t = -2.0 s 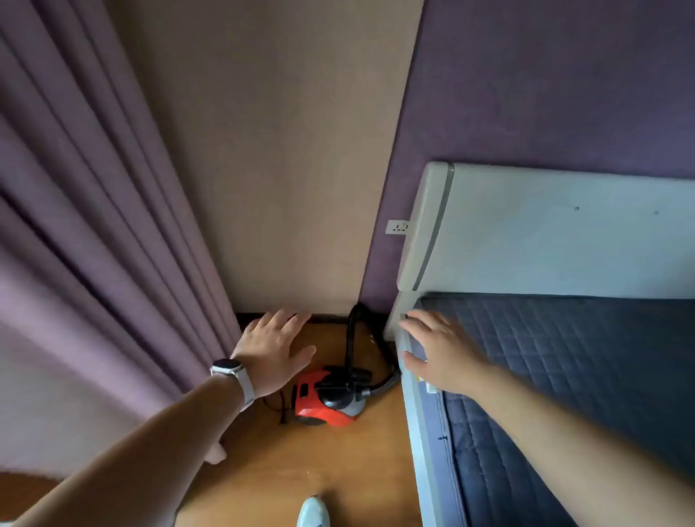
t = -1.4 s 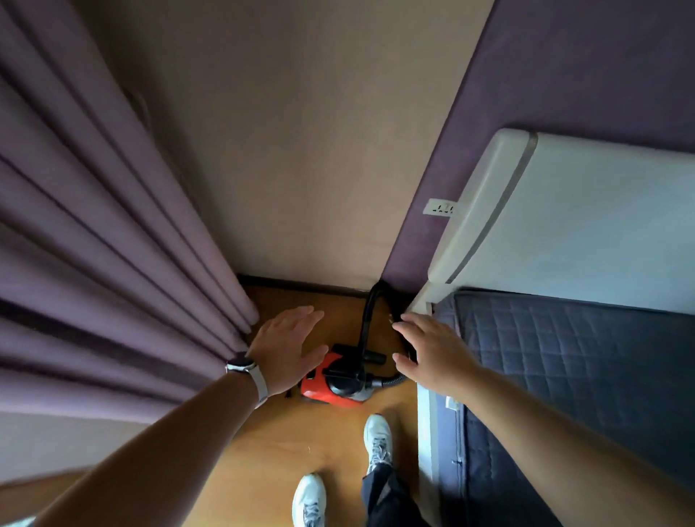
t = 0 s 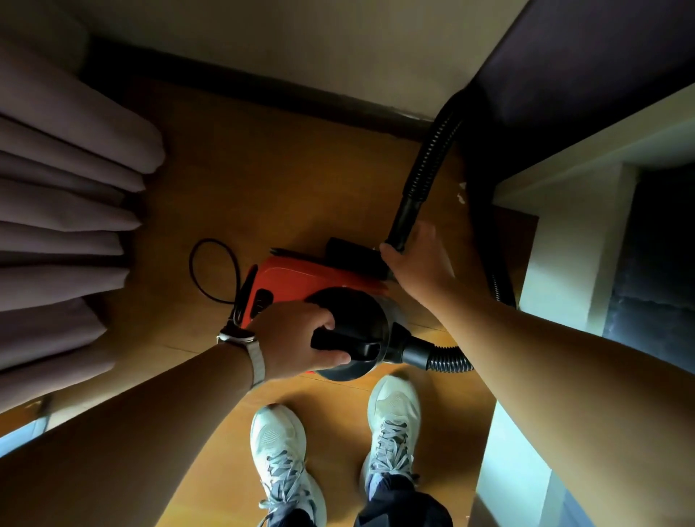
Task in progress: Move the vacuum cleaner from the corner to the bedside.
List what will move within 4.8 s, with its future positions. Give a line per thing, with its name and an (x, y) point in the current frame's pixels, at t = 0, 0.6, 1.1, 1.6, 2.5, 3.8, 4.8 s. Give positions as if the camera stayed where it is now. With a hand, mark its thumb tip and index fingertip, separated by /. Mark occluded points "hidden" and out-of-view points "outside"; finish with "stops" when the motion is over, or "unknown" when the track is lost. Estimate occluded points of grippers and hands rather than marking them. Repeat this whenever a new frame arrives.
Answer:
red and black vacuum cleaner: (320, 315) (322, 318) (296, 367) hidden hidden hidden hidden
black ribbed vacuum hose: (440, 136) (444, 119) outside hidden hidden hidden hidden
left hand: (348, 356)/(332, 331) (357, 362)/(321, 339) (348, 411)/(280, 384) unknown
right hand: (379, 243)/(402, 233) (404, 219)/(412, 211) (409, 214)/(415, 191) unknown

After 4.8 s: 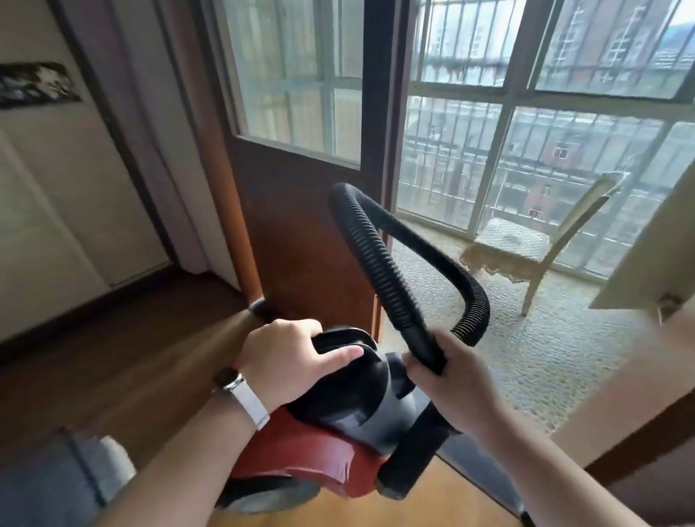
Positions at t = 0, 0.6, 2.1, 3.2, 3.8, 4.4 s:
red and black vacuum cleaner: (326, 424) (301, 288) (87, 219) outside outside outside
black ribbed vacuum hose: (350, 203) (278, 153) (12, 142) outside outside outside
left hand: (361, 352)/(309, 353) (310, 246)/(272, 260) (78, 198)/(56, 208) outside outside outside
right hand: (406, 360)/(418, 360) (337, 248)/(344, 245) (105, 196)/(106, 186) outside outside outside

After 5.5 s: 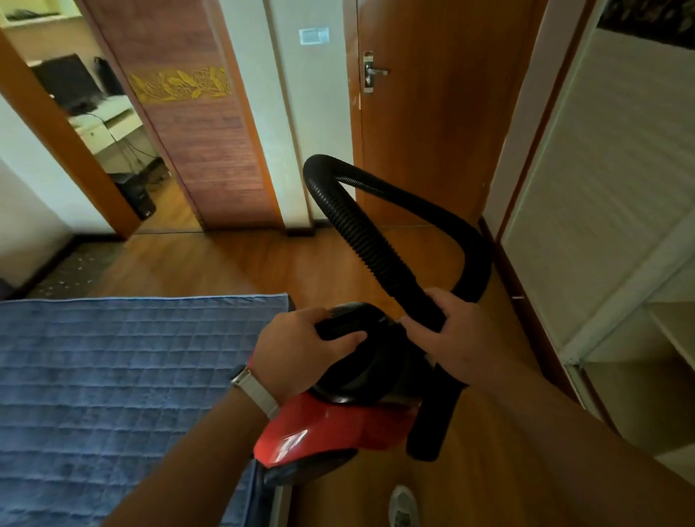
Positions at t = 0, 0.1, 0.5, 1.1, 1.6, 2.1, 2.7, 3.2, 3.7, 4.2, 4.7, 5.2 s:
red and black vacuum cleaner: (342, 398) (339, 354) (310, 264) (277, 174) (282, 143) (260, 124) (182, 124) (146, 127) (110, 116) (60, 144) (20, 161) (8, 177)
black ribbed vacuum hose: (323, 174) (317, 135) (272, 101) (239, 57) (252, 50) (217, 51) (123, 57) (79, 76) (27, 74) outside outside outside
left hand: (364, 332)/(339, 333) (356, 295)/(334, 299) (317, 216)/(297, 224) (280, 139)/(269, 149) (283, 114)/(273, 125) (253, 104)/(246, 110) (176, 104)/(170, 111) (134, 113)/(129, 120) (93, 106)/(90, 109) (41, 132)/(38, 140) (0, 149)/outside outside
right hand: (401, 319)/(407, 310) (390, 280)/(394, 271) (343, 205)/(347, 200) (295, 137)/(296, 131) (293, 114)/(295, 108) (262, 100)/(264, 100) (181, 103)/(186, 99) (137, 109)/(135, 106) (97, 105)/(93, 106) (44, 129)/(42, 130) (6, 142)/(6, 144) outside

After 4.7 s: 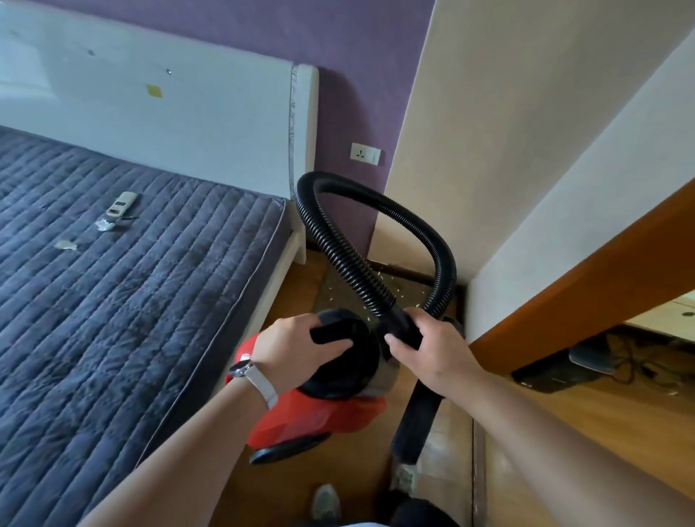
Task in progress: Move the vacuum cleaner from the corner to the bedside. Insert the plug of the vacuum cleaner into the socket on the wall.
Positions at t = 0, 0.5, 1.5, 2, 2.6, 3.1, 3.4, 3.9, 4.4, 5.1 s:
red and black vacuum cleaner: (320, 389) (328, 332) (311, 350) (312, 348) (328, 348) (328, 352) (326, 352) (321, 355) (322, 353) (330, 346)
black ribbed vacuum hose: (311, 188) (314, 168) (300, 272) (303, 286) (318, 282) (318, 287) (344, 296) stops
left hand: (350, 336)/(326, 337) (342, 289)/(323, 294) (323, 330)/(313, 333) (323, 333)/(317, 331) (337, 334)/(335, 334) (335, 341)/(332, 337) (310, 345)/(306, 341) (290, 362)/(286, 354) (290, 364)/(292, 366) (291, 352)/(291, 358)
right hand: (387, 336)/(392, 329) (374, 283)/(374, 279) (332, 323)/(334, 322) (330, 332)/(330, 328) (345, 332)/(345, 326) (346, 334)/(343, 321) (326, 326)/(324, 317) (315, 357)/(320, 348) (322, 352)/(327, 341) (327, 344)/(335, 334)

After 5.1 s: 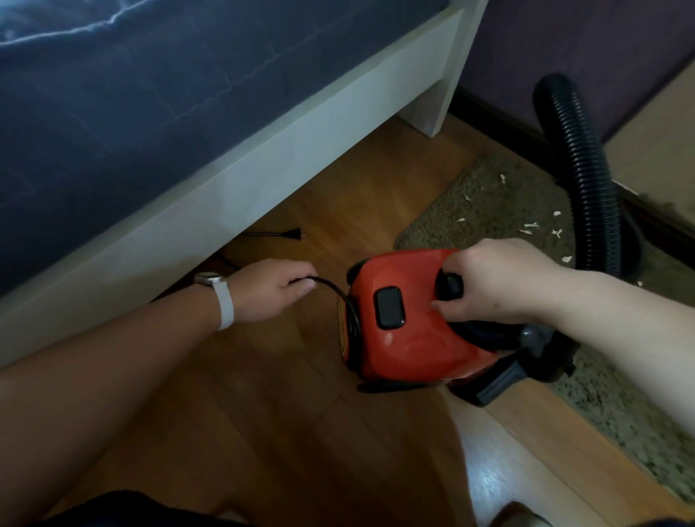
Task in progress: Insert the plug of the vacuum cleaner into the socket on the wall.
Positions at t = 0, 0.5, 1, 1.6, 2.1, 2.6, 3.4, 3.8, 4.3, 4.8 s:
red and black vacuum cleaner: (434, 318) (442, 304) (448, 310) (448, 311) (444, 314) (424, 323) (398, 319) (405, 330) stops
black power plug with cord: (292, 234) (273, 261) (320, 230) (313, 317) (299, 229) (231, 318) (225, 318) (222, 321) (207, 334) (279, 320)
left hand: (315, 280)/(310, 296) (309, 331)/(277, 339) (291, 228)/(280, 258) (320, 299)/(303, 315) (270, 210)/(259, 237) (253, 133)/(266, 159) (289, 194)/(290, 215) (322, 226)/(319, 234) (313, 227)/(307, 256) (361, 230)/(344, 254)
right hand: (427, 306)/(463, 288) (436, 283)/(472, 274) (441, 289)/(476, 279) (438, 287)/(472, 279) (436, 296)/(467, 286) (407, 306)/(435, 292) (367, 297)/(392, 282) (324, 238)/(325, 212) (406, 220)/(446, 235) (381, 220)/(409, 233)

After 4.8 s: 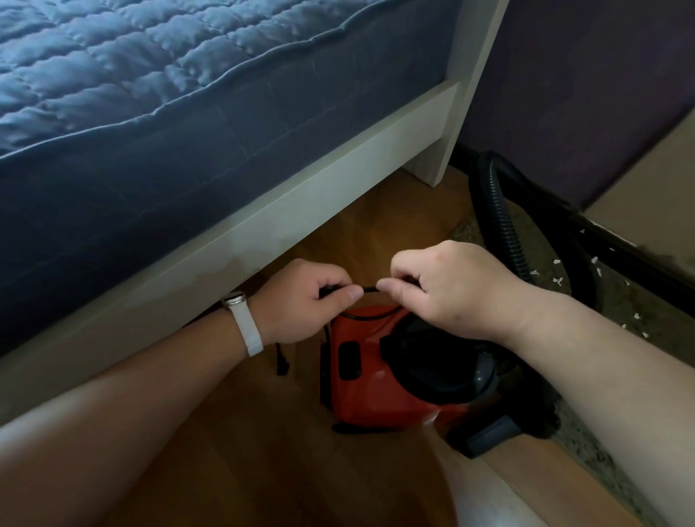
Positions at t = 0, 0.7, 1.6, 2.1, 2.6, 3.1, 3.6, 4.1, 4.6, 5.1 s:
black power plug with cord: (282, 364) (608, 68) hidden hidden outside outside outside outside outside outside
left hand: (361, 287)/(345, 306) (619, 36)/(557, 111) unknown
right hand: (378, 280)/(406, 291) (624, 63)/(684, 140) unknown

